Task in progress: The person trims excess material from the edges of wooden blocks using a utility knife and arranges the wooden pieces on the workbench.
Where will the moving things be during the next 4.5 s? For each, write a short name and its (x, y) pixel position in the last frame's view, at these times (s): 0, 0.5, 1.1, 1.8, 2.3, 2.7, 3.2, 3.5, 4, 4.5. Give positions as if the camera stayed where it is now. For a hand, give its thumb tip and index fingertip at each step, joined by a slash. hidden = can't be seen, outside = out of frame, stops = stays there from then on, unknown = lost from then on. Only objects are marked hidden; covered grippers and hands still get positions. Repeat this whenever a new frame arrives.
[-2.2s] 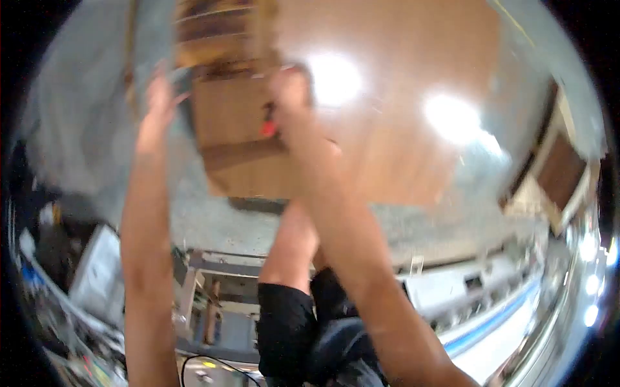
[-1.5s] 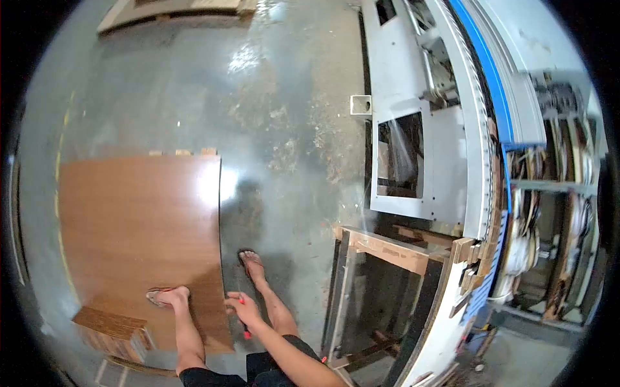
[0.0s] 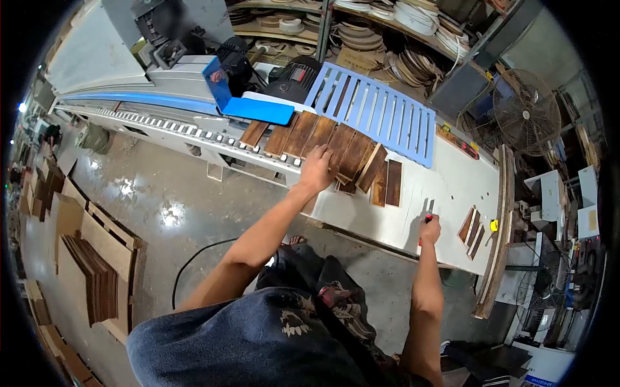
red and black utility knife: (426, 224) (421, 203) stops
stack of brown wooden blocks: (366, 171) (369, 167) (373, 171) (371, 170) (377, 172) (377, 171) (371, 173) (385, 184) (398, 201) (386, 199)
left hand: (335, 168)/(328, 150) (361, 164)/(344, 142) (367, 167)/(358, 150) (372, 172)/(349, 147) (375, 170)/(353, 158) (371, 164)/(358, 156) (372, 170)/(360, 164) (384, 173)/(367, 167) (406, 193)/(388, 189) (380, 195)/(378, 178)
right hand: (422, 220)/(431, 215) (365, 161)/(382, 159) (392, 185)/(411, 172) (382, 193)/(402, 174) (388, 166)/(399, 165) (395, 166)/(392, 166) (388, 163)/(380, 165) (398, 175)/(385, 178) (407, 193)/(404, 189) (390, 207)/(402, 202)

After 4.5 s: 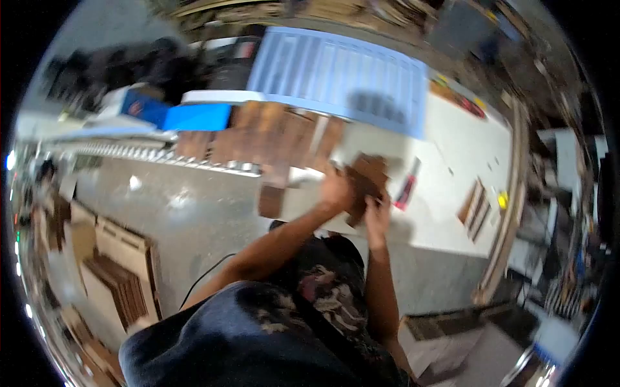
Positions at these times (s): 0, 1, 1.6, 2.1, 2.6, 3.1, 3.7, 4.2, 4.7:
red and black utility knife: (406, 190) (406, 190) (406, 190) (406, 190) (406, 190) (445, 223) (416, 263) (426, 259) (387, 301)
stack of brown wooden blocks: (362, 188) (426, 228) (427, 230) (426, 234) (431, 235) (420, 235) (418, 233) (419, 230) (422, 240)
left hand: (355, 183)/(350, 164) (396, 228)/(436, 228) (402, 221)/(434, 197) (403, 221)/(433, 197) (410, 228)/(450, 212) (399, 250)/(436, 245) (402, 247)/(436, 243) (404, 245)/(435, 243) (404, 254)/(437, 251)
right hand: (368, 197)/(383, 188) (435, 263)/(437, 257) (429, 265)/(426, 252) (424, 269)/(424, 259) (435, 267)/(442, 271) (440, 222)/(447, 219) (426, 268)/(424, 257) (431, 258)/(428, 260) (397, 300)/(399, 300)

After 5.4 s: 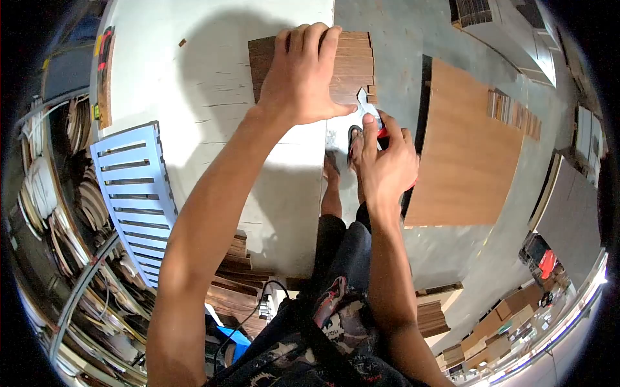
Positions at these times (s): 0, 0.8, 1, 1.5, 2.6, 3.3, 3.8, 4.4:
red and black utility knife: (381, 130) (386, 121) (391, 118) (391, 99) (387, 93) (389, 80) (395, 46) (382, 78)
right hand: (370, 119)/(379, 116) (375, 107)/(384, 110) (377, 100)/(387, 105) (376, 84)/(386, 89) (370, 74)/(379, 83) (368, 57)/(382, 68) (366, 43)/(379, 42) (371, 101)/(367, 30)

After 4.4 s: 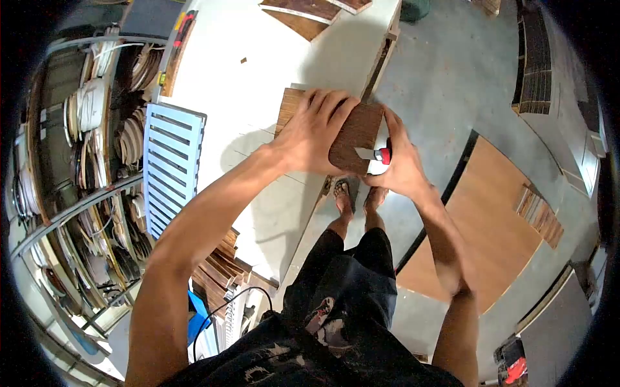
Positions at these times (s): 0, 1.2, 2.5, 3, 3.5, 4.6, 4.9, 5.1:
red and black utility knife: (382, 156) (386, 168) (395, 161) (389, 154) (390, 183) (376, 176) (375, 179) (376, 174)
stack of brown wooden blocks: (330, 131) (324, 122) (316, 119) (319, 118) stops
left hand: (349, 165)/(356, 99) (324, 155)/(348, 93) (250, 113)/(273, 93) (258, 108)/(278, 84) (345, 162)/(337, 87) (345, 153)/(344, 90) stops
right hand: (365, 172)/(387, 107) (380, 108)/(383, 149) (378, 148)/(395, 118) (378, 143)/(384, 118) (384, 181)/(394, 167) (364, 155)/(380, 148) (365, 160)/(376, 151) (366, 153)/(377, 146)

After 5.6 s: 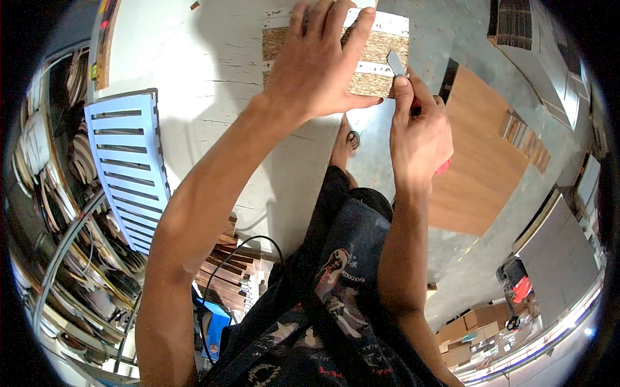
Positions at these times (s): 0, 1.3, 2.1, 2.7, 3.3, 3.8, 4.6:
red and black utility knife: (416, 107) (426, 94) (423, 81) (423, 79) (425, 59) (441, 34) (424, 87)
stack of brown wooden blocks: (336, 53) (337, 53) (336, 52) (336, 51) (336, 50) (338, 49) (345, 42)
left hand: (370, 94)/(370, 11) (374, 94)/(372, 9) (372, 94)/(372, 8) (371, 96)/(372, 12) (371, 97)/(370, 13) (375, 97)/(375, 6) (394, 97)/(376, 1)
right hand: (404, 81)/(410, 73) (405, 72)/(412, 68) (407, 59)/(412, 60) (407, 55)/(411, 55) (408, 34)/(413, 35) (411, 13)/(413, 20) (404, 87)/(405, 89)

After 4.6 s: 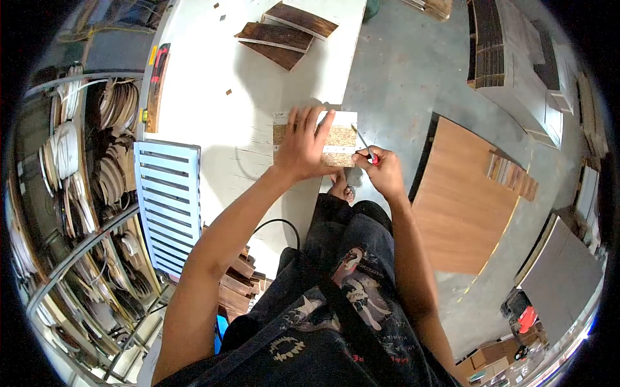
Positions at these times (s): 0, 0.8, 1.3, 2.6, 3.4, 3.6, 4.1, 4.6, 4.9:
red and black utility knife: (371, 155) (358, 174) (362, 165) (409, 161) (548, 234) (537, 225) (505, 202) (499, 186) (499, 184)
stack of brown wooden blocks: (315, 138) (304, 158) (306, 159) (373, 126) (568, 237) (559, 226) (518, 186) (511, 184) (513, 185)
left hand: (344, 166)/(331, 112) (337, 166)/(326, 116) (337, 164)/(327, 114) (321, 164)/(352, 119) (548, 232)/(570, 209) (542, 214)/(535, 202) (508, 172)/(502, 171) stops
right hand: (356, 158)/(360, 157) (351, 165)/(359, 160) (353, 163)/(362, 156) (392, 126)/(376, 153) (540, 229)/(534, 214) (531, 217)/(526, 208) (503, 197)/(497, 198) (499, 182)/(495, 180) (498, 182)/(495, 181)

